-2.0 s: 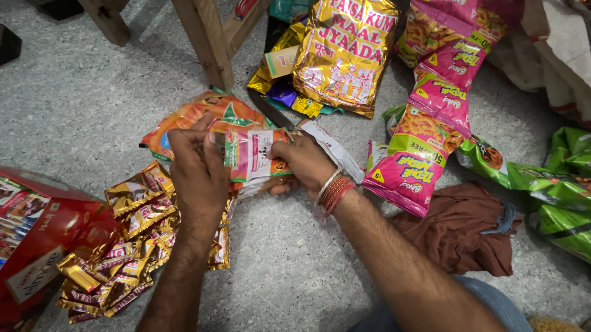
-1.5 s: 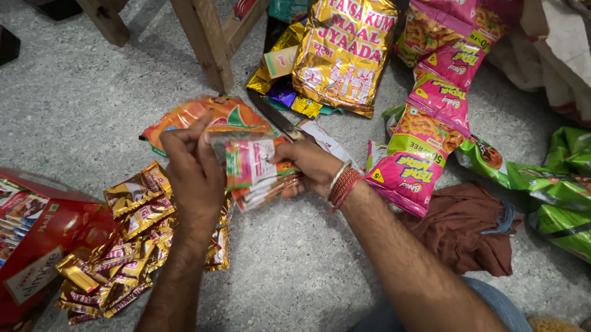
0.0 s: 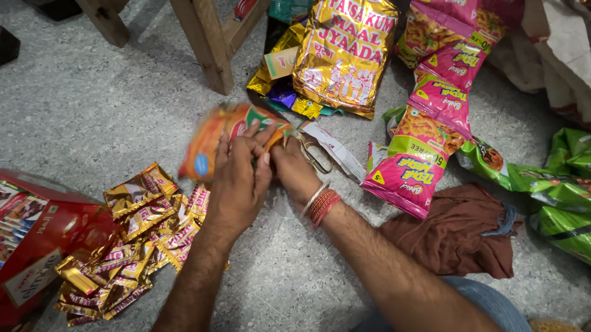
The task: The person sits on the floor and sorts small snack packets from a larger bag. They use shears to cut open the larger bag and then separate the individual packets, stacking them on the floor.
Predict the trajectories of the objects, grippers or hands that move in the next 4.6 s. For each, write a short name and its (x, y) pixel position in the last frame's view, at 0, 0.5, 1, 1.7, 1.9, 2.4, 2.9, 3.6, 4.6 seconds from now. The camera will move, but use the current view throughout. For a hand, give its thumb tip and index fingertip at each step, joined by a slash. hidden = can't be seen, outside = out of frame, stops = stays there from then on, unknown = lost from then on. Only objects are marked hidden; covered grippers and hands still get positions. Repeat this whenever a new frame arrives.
stack of small orange sachets: (273, 155) (258, 166) (262, 159) (258, 169) (256, 167) hidden hidden hidden (297, 186)
orange Nirala pouch: (231, 138) (216, 137) (218, 138) (219, 135) (220, 133) (219, 134) (230, 133) (222, 127) (404, 157)
left hand: (268, 156)/(259, 151) (240, 158)/(241, 148) (240, 165)/(250, 131) (251, 173)/(262, 128) (244, 167)/(257, 124) (252, 173)/(265, 130) (249, 170)/(258, 123) (236, 154)/(241, 108) (405, 148)/(421, 119)
right hand: (275, 146)/(272, 133) (262, 148)/(254, 149) (271, 143)/(263, 157) (261, 151)/(250, 145) (263, 150)/(263, 138) (260, 181)/(253, 164) (257, 179)/(248, 165) (246, 173)/(234, 157) (442, 120)/(459, 105)

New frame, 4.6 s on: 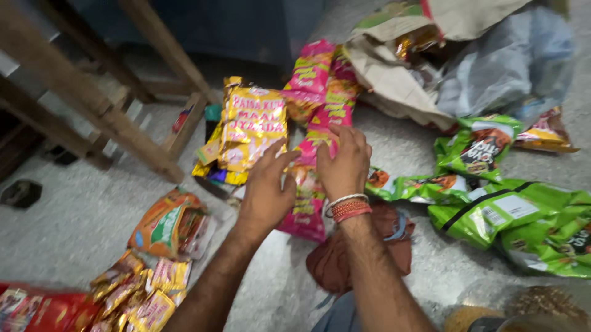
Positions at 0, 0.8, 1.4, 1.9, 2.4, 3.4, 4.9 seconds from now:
beige cloth shopping bag: (416, 55) (384, 62) (392, 51) (433, 29) (465, 20) (459, 10) outside
strip of pink snack packets: (321, 124) (321, 124) (321, 124) (300, 132) (318, 127) (315, 96) (322, 69)
gold Paisa Kum foil bag: (254, 124) (254, 124) (254, 124) (254, 124) (247, 98) (256, 60) (256, 60)
strip of green Soya Stick packets: (480, 198) (480, 198) (480, 198) (480, 198) (480, 198) (480, 198) (498, 192)
translucent white plastic bag of goods: (489, 69) (489, 69) (489, 69) (489, 69) (489, 69) (489, 69) (569, 34)
left hand: (290, 177)/(296, 151) (339, 115)/(341, 112) (322, 153)/(336, 144) (317, 139)/(310, 85) (347, 108)/(328, 78) (325, 90)/(327, 73) (483, 87)/(487, 72)
right hand: (323, 145)/(333, 131) (343, 141)/(362, 128) (345, 149)/(378, 134) (437, 115)/(446, 105) (469, 105)/(469, 95) (438, 96)/(443, 87) (391, 83)/(388, 66)

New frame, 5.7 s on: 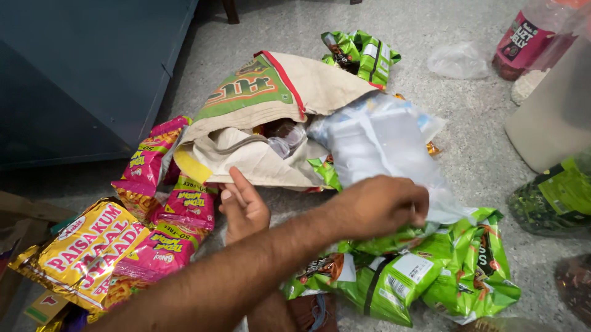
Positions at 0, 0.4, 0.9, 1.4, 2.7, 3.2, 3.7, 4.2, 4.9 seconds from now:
orange Nirala pouch with white label: hidden hidden hidden hidden (191, 184) (138, 297) outside outside outside
beige cloth shopping bag: (263, 115) (257, 122) (260, 118) (269, 124) (162, 290) stops
strip of green Soya Stick packets: (406, 263) (407, 275) stops
left hand: (412, 218)/(410, 209) (259, 118)/(263, 100) (249, 106)/(248, 54) (270, 78)/(256, 33) (109, 212)/(116, 185) outside/(83, 326) outside outside outside
right hand: (225, 193)/(234, 172) (217, 199)/(215, 184) (217, 204)/(217, 197) (217, 215)/(216, 213) (218, 197)/(213, 188) (166, 239)/(147, 235) outside (187, 301)/(214, 298) (183, 309)/(183, 294)

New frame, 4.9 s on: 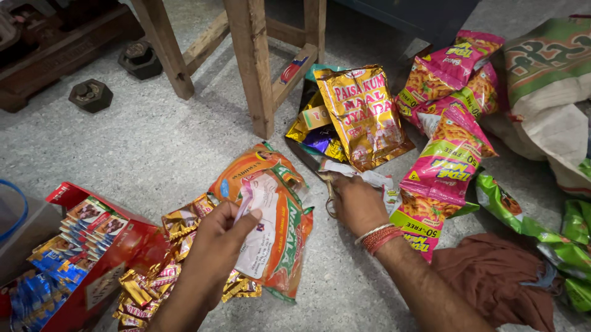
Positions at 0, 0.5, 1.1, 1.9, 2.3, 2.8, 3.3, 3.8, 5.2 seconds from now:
orange Nirala pouch with white label: (273, 235) (270, 238) (149, 186) (177, 223) (159, 226) (152, 231) (150, 240) (158, 236) (155, 235)
brass-handled shears: (328, 184) (322, 189) (308, 198) (246, 210) (216, 256) (218, 265) (233, 273) (226, 271) (217, 251)
left hand: (257, 215)/(255, 225) (253, 226)/(249, 233) (119, 196)/(133, 168) (149, 231)/(135, 221) (148, 243)/(128, 210) (144, 255)/(125, 216) (142, 261)/(115, 225) (162, 256)/(124, 220) (181, 249)/(113, 212)
right hand: (338, 198)/(338, 185) (327, 215)/(338, 192) (312, 220)/(318, 225) (253, 226)/(247, 235) (220, 291)/(216, 278) (236, 278)/(235, 294) (259, 272)/(262, 297) (250, 263)/(247, 296) (229, 282)/(229, 273)

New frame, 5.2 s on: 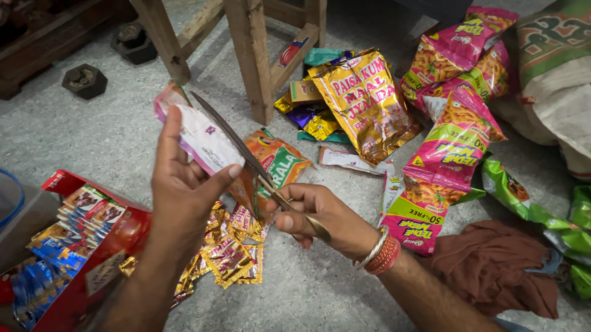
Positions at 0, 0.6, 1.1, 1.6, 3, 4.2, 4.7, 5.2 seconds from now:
orange Nirala pouch with white label: (212, 148) (216, 137) (233, 158) (231, 158) (241, 159) (251, 157) stops
brass-handled shears: (270, 186) (277, 179) (262, 196) (259, 194) (269, 191) (278, 186) stops
left hand: (236, 171)/(177, 109) (237, 171)/(174, 102) (236, 190)/(199, 140) (234, 190)/(197, 140) (244, 203)/(212, 145) (254, 214)/(234, 153) (248, 216)/(234, 153) (204, 174)/(190, 142)
right hand: (278, 220)/(271, 212) (272, 240)/(279, 194) (280, 200)/(260, 224) (278, 208)/(264, 225) (275, 212)/(267, 216) (280, 206)/(273, 206) (284, 204)/(276, 213) (292, 195)/(280, 214)

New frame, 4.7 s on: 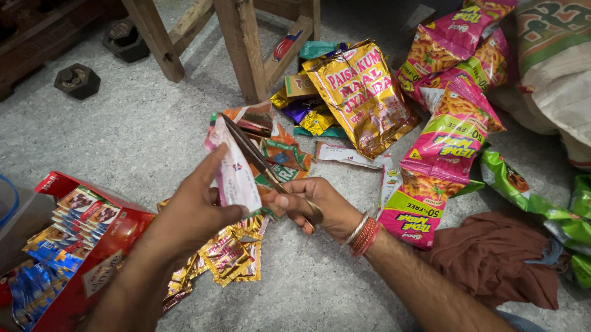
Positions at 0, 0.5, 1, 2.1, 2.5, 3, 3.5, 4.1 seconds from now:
orange Nirala pouch with white label: (246, 152) (244, 152) (250, 153) (259, 158) (253, 156) (244, 154) (237, 154) (237, 154)
brass-handled shears: (274, 181) (271, 178) (268, 199) (266, 195) (269, 190) (339, 149) (335, 169) hidden
white-labelled pouch top strip: hidden (190, 166) (179, 180) (192, 185) (200, 180) (211, 166) (294, 193) (305, 180)
left hand: (244, 211)/(229, 148) (199, 169)/(183, 137) (172, 171)/(175, 142) (188, 181)/(206, 153) (187, 179)/(205, 143) (203, 170)/(204, 132) (292, 212)/(289, 158) (309, 228)/(306, 163)
right hand: (280, 198)/(273, 207) (288, 190)/(277, 209) (285, 199)/(277, 228) (295, 179)/(267, 220) (274, 203)/(269, 217) (334, 184)/(355, 171) (348, 195)/(353, 185) (306, 190)/(296, 168)

